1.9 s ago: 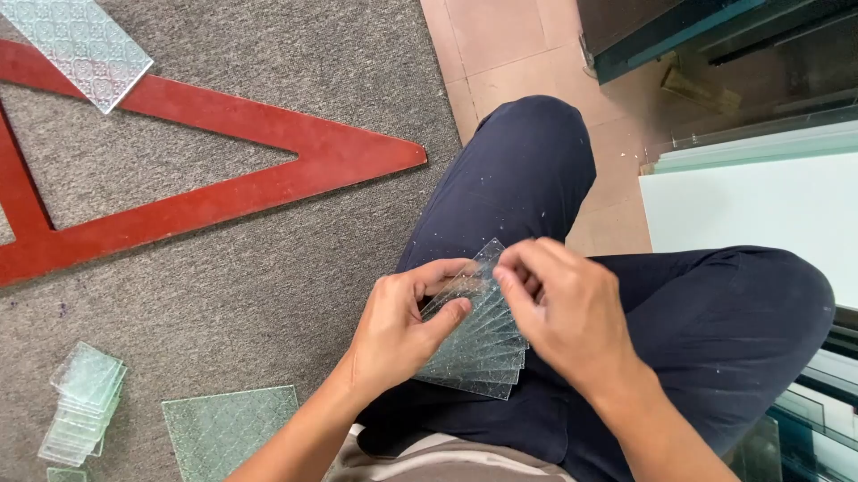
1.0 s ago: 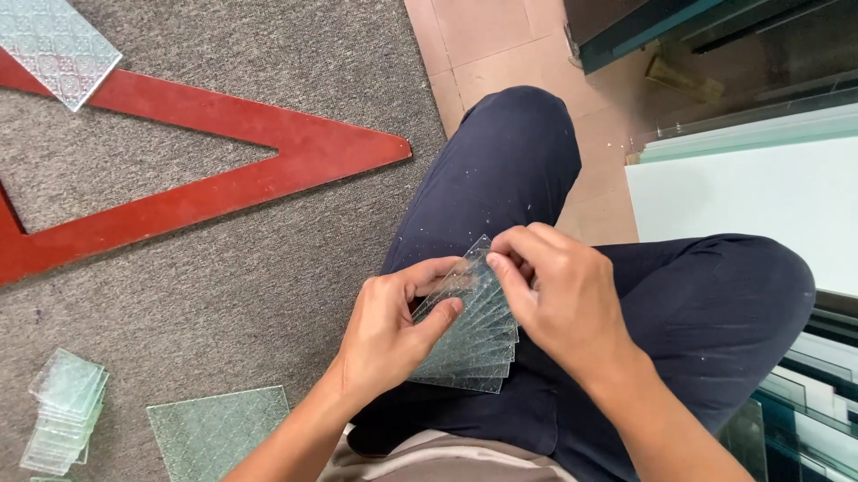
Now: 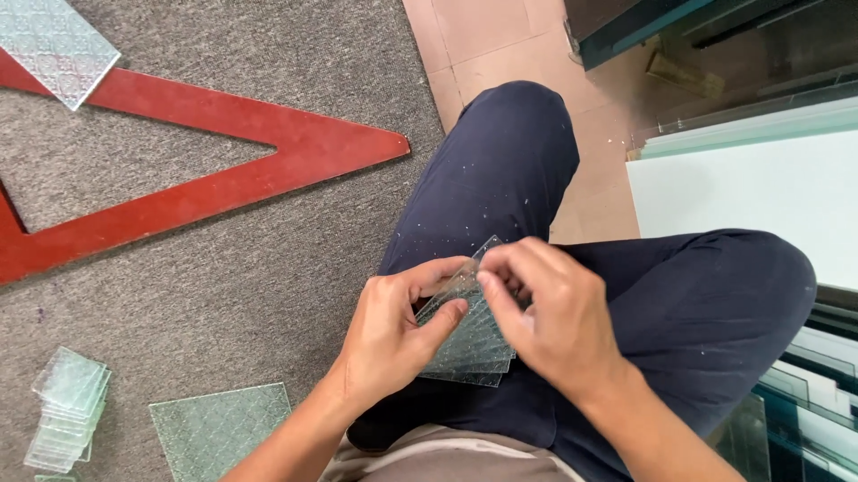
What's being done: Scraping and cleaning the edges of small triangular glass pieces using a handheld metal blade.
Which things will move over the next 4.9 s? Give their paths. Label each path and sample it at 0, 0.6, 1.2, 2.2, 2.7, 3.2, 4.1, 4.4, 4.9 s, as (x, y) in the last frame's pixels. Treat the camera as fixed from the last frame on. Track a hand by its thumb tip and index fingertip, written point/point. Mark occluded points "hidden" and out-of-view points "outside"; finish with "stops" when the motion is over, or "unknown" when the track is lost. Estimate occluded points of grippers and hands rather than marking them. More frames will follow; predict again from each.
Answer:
left hand: (462, 305)/(471, 266) (465, 309)/(481, 272) (468, 313)/(476, 276) (466, 311)/(475, 272) (485, 305)/(468, 294) (471, 287)/(480, 276) (463, 308)/(469, 270) stops
right hand: (487, 276)/(487, 276) (491, 283)/(490, 285) (484, 289)/(486, 292) (487, 289)/(490, 293) (562, 274)/(564, 280) (524, 287)/(523, 291) (497, 284)/(495, 294) (502, 280)/(502, 288) (495, 287)/(498, 302)

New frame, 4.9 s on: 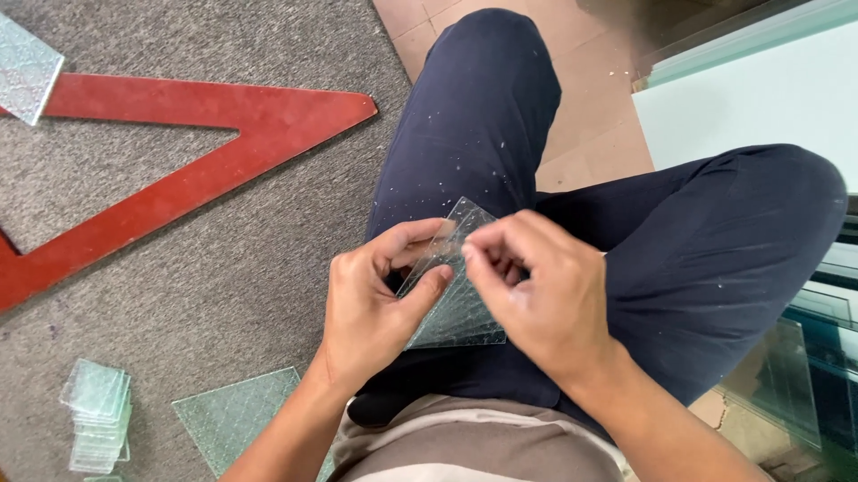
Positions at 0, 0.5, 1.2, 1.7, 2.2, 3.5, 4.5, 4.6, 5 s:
fanned stack of small patterned glass pieces: (456, 292) (457, 292) (457, 292) (457, 294) (458, 294) (463, 292) (477, 295) (476, 293) (469, 290)
small flat metal blade: hidden hidden hidden hidden hidden hidden (557, 241) (553, 242) (532, 282)
left hand: (448, 270)/(449, 231) (451, 269)/(451, 228) (448, 273)/(449, 230) (451, 269)/(451, 229) (452, 271)/(451, 230) (456, 271)/(456, 230) (475, 270)/(451, 261) (460, 230)/(449, 261) (414, 191)/(459, 211)
right hand: (473, 243)/(476, 258) (481, 239)/(483, 248) (482, 239)/(484, 251) (474, 242)/(474, 252) (470, 243)/(473, 257) (485, 232)/(486, 242) (557, 193)/(561, 196) (555, 198)/(558, 207) (530, 241)/(527, 254)

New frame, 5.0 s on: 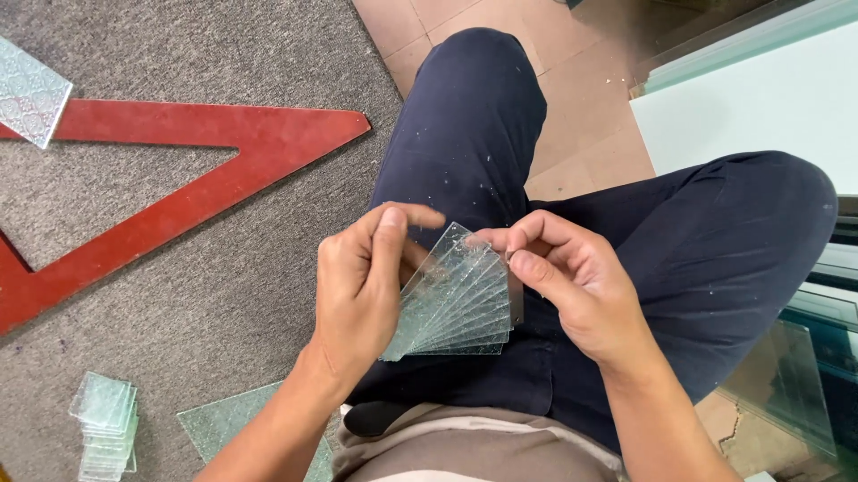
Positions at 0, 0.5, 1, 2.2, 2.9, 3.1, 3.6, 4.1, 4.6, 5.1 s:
fanned stack of small patterned glass pieces: (453, 301) (447, 304) (468, 322) (446, 302) (441, 311) (443, 311) (449, 309) stops
left hand: (395, 209)/(442, 225) (395, 162)/(409, 212) (509, 268)/(488, 266) (431, 251)/(435, 261) (437, 268)/(453, 255) stops
right hand: (511, 252)/(510, 265) (515, 261)/(518, 276) (505, 262)/(512, 278) (505, 264)/(516, 278) (450, 255)/(452, 263) (452, 256)/(454, 263) (462, 250)/(462, 259) (473, 245)/(471, 256) (462, 259)/(464, 271) (469, 259)/(471, 270)

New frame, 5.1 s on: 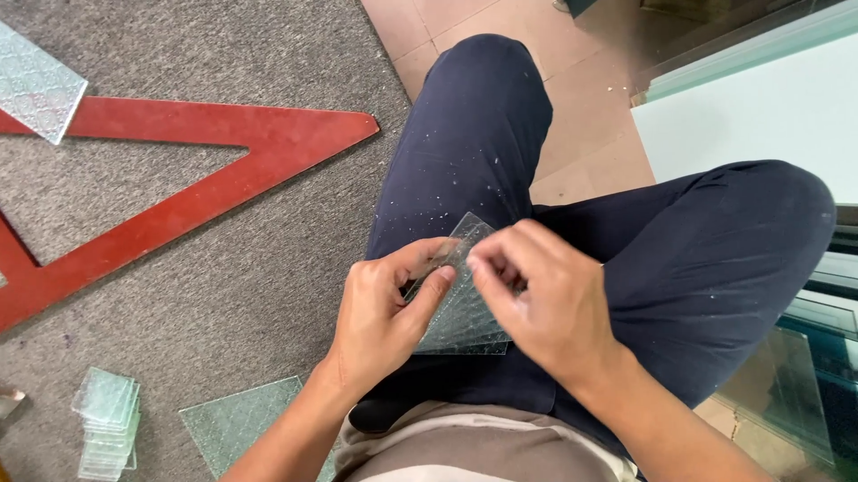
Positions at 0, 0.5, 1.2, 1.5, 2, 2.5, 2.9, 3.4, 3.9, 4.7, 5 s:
left hand: (449, 270)/(463, 251) (444, 274)/(458, 263) (423, 195)/(436, 255) (487, 245)/(464, 251) (463, 244)/(443, 262) (457, 236)/(429, 281) (440, 268)/(467, 257) (453, 264)/(463, 260) (454, 263)/(463, 248) stops
right hand: (479, 256)/(481, 267) (494, 229)/(494, 234) (524, 276)/(524, 287) (522, 279)/(527, 292) (522, 273)/(523, 285) (516, 271)/(516, 280) (514, 234)/(510, 241) (457, 244)/(461, 256) (468, 228)/(471, 238) (476, 255)/(481, 267) (481, 252)/(485, 259)

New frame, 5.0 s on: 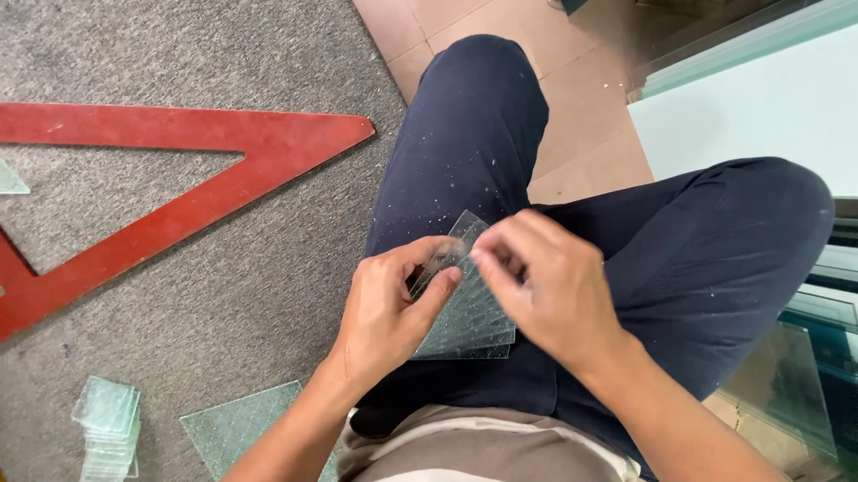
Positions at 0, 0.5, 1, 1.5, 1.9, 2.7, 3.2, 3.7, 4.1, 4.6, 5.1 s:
small flat metal blade: hidden hidden hidden hidden (569, 280) hidden hidden (557, 227) (508, 280) (516, 288) (520, 285)
left hand: (456, 269)/(462, 249) (459, 274)/(468, 258) (460, 274)/(469, 258) (455, 278)/(460, 264) (441, 234)/(425, 297) (405, 221)/(455, 266) (402, 220)/(455, 262) (469, 250)/(456, 274) (437, 218)/(401, 271) (393, 164)/(403, 150) (384, 182)/(378, 227)
right hand: (480, 254)/(484, 260) (491, 254)/(492, 268) (484, 267)/(488, 282) (500, 247)/(501, 260) (557, 235)/(561, 240) (478, 225)/(479, 234) (472, 230)/(470, 239) (557, 165)/(552, 169) (493, 237)/(493, 251) (499, 245)/(504, 262) (504, 246)/(506, 263)

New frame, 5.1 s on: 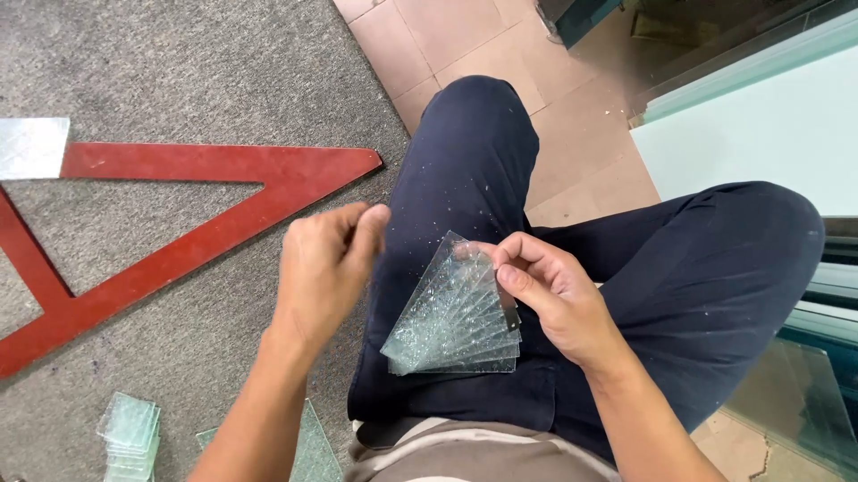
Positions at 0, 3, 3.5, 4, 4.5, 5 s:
fanned stack of small patterned glass pieces: (453, 315) hidden hidden (444, 257) (455, 314) (451, 318)

